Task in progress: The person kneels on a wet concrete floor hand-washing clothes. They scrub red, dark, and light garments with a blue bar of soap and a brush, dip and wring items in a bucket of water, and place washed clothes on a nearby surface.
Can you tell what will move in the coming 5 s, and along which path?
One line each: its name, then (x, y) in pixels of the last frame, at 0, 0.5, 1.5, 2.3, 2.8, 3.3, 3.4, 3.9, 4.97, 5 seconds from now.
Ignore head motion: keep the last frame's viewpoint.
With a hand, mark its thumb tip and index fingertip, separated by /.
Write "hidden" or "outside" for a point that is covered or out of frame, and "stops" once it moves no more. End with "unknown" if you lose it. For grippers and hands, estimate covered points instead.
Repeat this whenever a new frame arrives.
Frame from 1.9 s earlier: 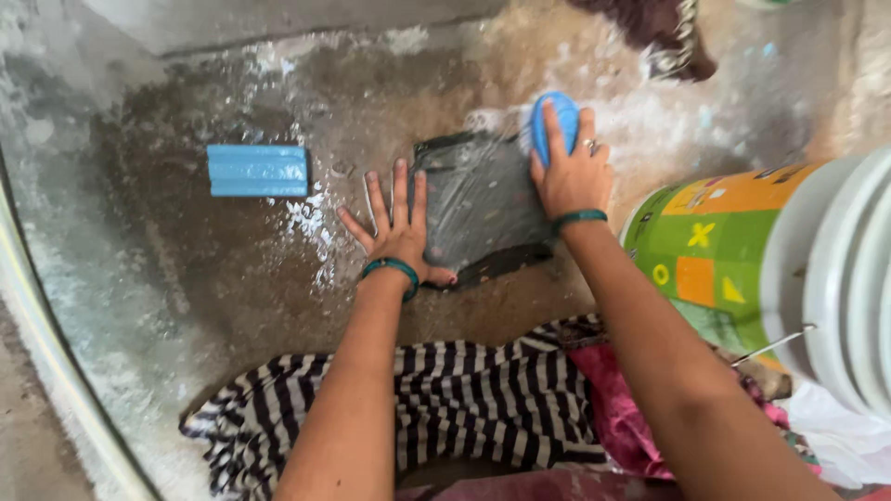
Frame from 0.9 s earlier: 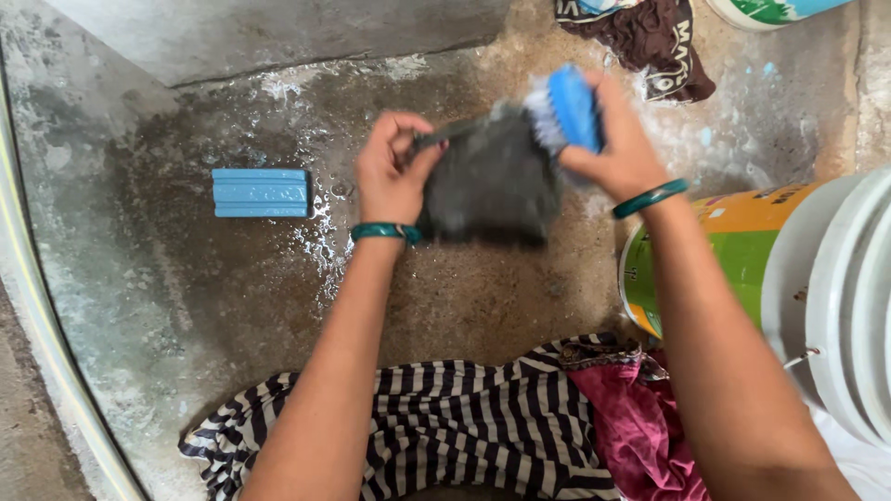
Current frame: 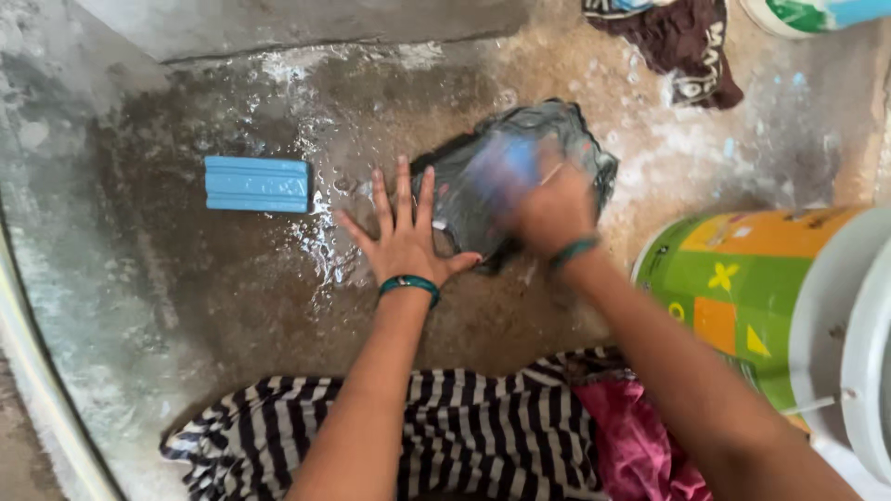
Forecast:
blue oval scrub brush: (507, 170) (528, 152) (605, 154) (470, 221) (419, 123) (360, 130) stops
small dark grey garment: (504, 184) (500, 181) (507, 171) (523, 172) (548, 157) (512, 147) (501, 161) hidden hidden hidden
left hand: (469, 267)/(427, 166) (477, 274)/(436, 163) (477, 277)/(439, 165) (470, 269)/(440, 152) (478, 260)/(460, 203) (461, 168)/(467, 157) (485, 184)/(488, 159) (500, 242)/(487, 186) (510, 249)/(498, 190) (511, 225)/(497, 168)
right hand: (500, 193)/(491, 147) (524, 176)/(532, 126) (582, 182)/(599, 138) (484, 218)/(480, 165) (413, 128)/(443, 74) (568, 178)/(561, 150) (570, 162)/(563, 141) (493, 218)/(499, 175) (495, 229)/(509, 186) (502, 206)/(519, 163)

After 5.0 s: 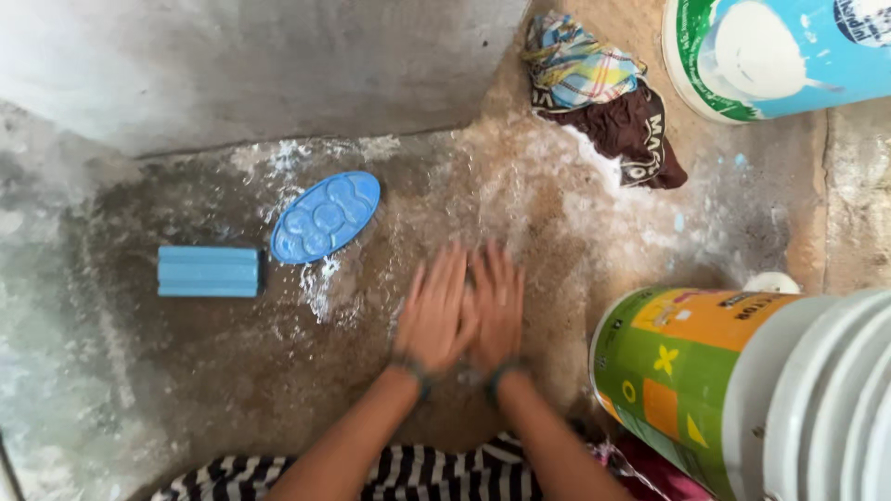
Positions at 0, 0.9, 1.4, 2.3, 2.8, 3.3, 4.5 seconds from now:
small dark grey garment: hidden (472, 264) (578, 175) (597, 190) (676, 188) outside hidden
left hand: (475, 294)/(461, 240) (460, 262)/(446, 241) (540, 40)/(526, 74) (585, 96)/(509, 146) (506, 120)/(468, 165) (768, 124)/(740, 138) (753, 365)/(832, 319)
right hand: (466, 276)/(482, 235) (469, 271)/(463, 226) (579, 55)/(613, 168) (676, 121)/(636, 158) outside outside (617, 334)/(612, 308)

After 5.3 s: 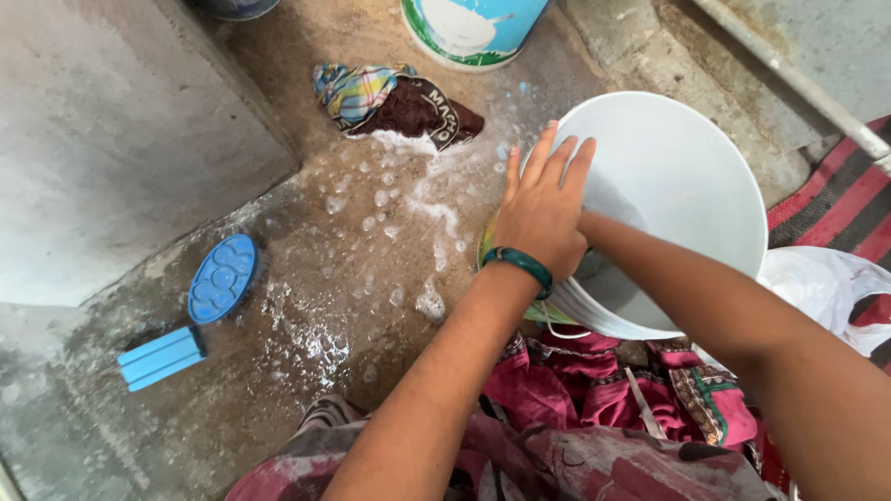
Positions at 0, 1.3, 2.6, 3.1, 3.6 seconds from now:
small dark grey garment: hidden (613, 110) (573, 145) (290, 221) outside
left hand: (563, 226)/(588, 143) (578, 58)/(585, 86) (587, 24)/(557, 67) (178, 182)/(158, 175) outside
right hand: (535, 259)/(530, 239) (639, 65)/(621, 54) (604, 6)/(575, 50) (361, 215)/(343, 175) outside

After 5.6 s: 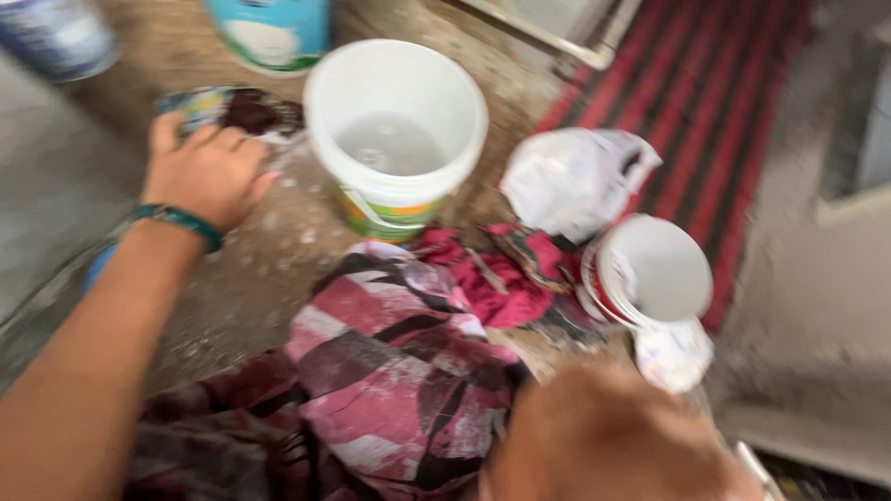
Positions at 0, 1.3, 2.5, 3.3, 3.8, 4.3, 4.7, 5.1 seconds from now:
pale lavender child's pants: (672, 354) (593, 132) (235, 115) outside (428, 156) (430, 165) (346, 19) (42, 192)
left hand: (269, 175)/(254, 158) (396, 183)/(393, 141) (53, 137)/(69, 160) (194, 147)/(200, 168) (246, 186)/(242, 198) (214, 199)/(207, 208) (156, 175)/(150, 184) outside
right hand: (592, 496)/(549, 486) (604, 82)/(640, 68) outside outside (403, 203)/(404, 194) (400, 158)/(403, 159) outside outside

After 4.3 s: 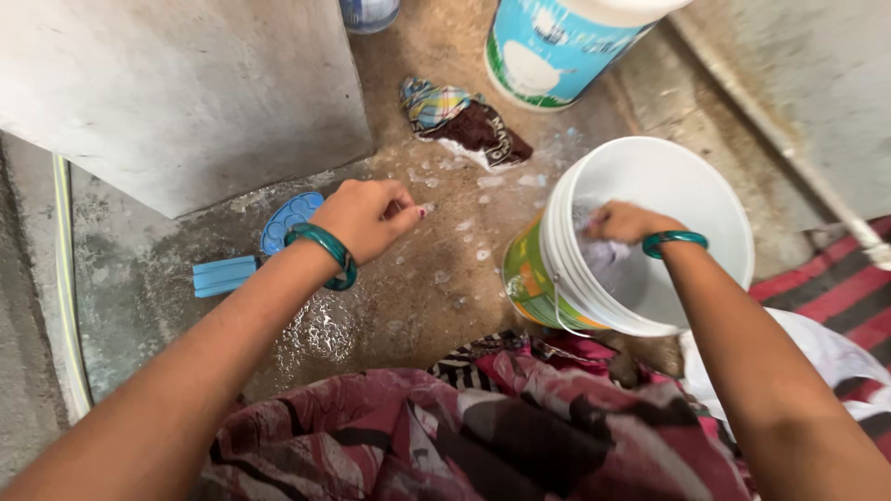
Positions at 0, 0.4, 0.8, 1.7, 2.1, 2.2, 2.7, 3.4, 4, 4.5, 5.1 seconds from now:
blue soap bar: (224, 276) (224, 276) (224, 276) (224, 276) (224, 276) (224, 276) (224, 276) (224, 276) (224, 276) (209, 278) (378, 274)
pale lavender child's pants: (603, 250) (645, 100) (324, 149) (272, 262) (342, 223) (377, 214) (480, 89) (415, 254) (415, 254) (424, 248) (429, 245)
left hand: (422, 214)/(408, 213) (402, 184)/(387, 184) (260, 184)/(122, 41) (134, 263)/(64, 264) (211, 232)/(186, 200) (266, 201)/(252, 168) (387, 70)/(388, 57) (325, 286)/(323, 257) (342, 294)/(334, 279) (409, 301)/(367, 275) (415, 337)/(354, 284)
right hand: (584, 235)/(583, 235) (670, 6)/(673, 13) (202, 80)/(206, 54) (293, 218)/(350, 183) (422, 193)/(435, 182) (454, 164)/(462, 155) (581, 77)/(610, 68) (452, 195)/(434, 199) (405, 262)/(403, 254) (232, 311)/(196, 277) (393, 293)/(371, 274)

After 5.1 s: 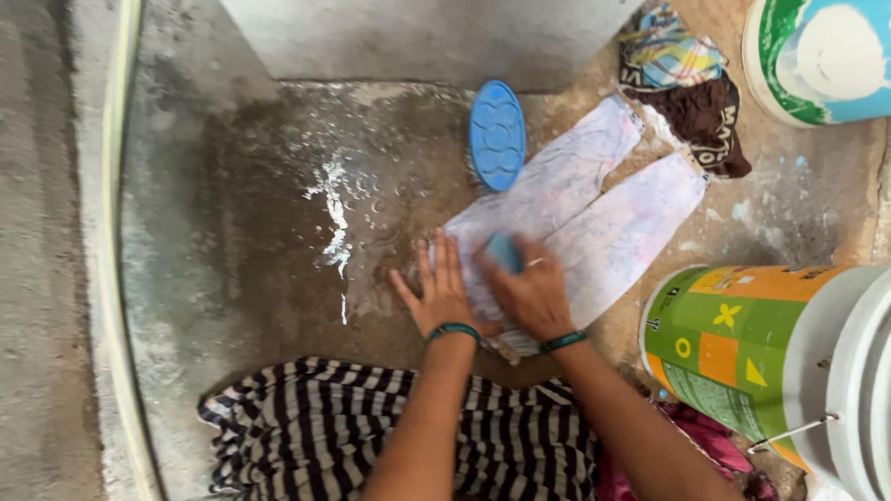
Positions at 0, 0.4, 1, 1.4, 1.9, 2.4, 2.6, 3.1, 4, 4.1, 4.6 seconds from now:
blue oval scrub brush: (497, 135) (497, 135) (497, 135) (497, 135) (497, 135) (497, 135) (493, 119) (624, 170) (573, 200) (641, 146) (692, 196)
blue soap bar: (503, 253) (548, 217) (530, 276) (630, 199) (571, 194) (338, 184) stops
pale lavender child's pants: (568, 237) (570, 223) (555, 233) (551, 238) (540, 234) (570, 236) (579, 228) (550, 235) (549, 229) (555, 230) (561, 222)
left hand: (488, 320)/(446, 236) (499, 338)/(448, 230) (487, 340)/(443, 231) (501, 339)/(441, 235) (505, 338)/(451, 235) (483, 279)/(460, 240) (503, 331)/(458, 244) (501, 331)/(451, 233) (501, 338)/(445, 235) stops
right hand: (495, 271)/(483, 242) (516, 249)/(518, 222) (531, 290)/(535, 276) (602, 203)/(630, 181) (549, 208)/(565, 176) (388, 183)/(382, 139) (470, 150)/(479, 95) (593, 193)/(609, 149) (561, 228)/(558, 198) (602, 172)/(621, 134) (638, 214)/(676, 181)

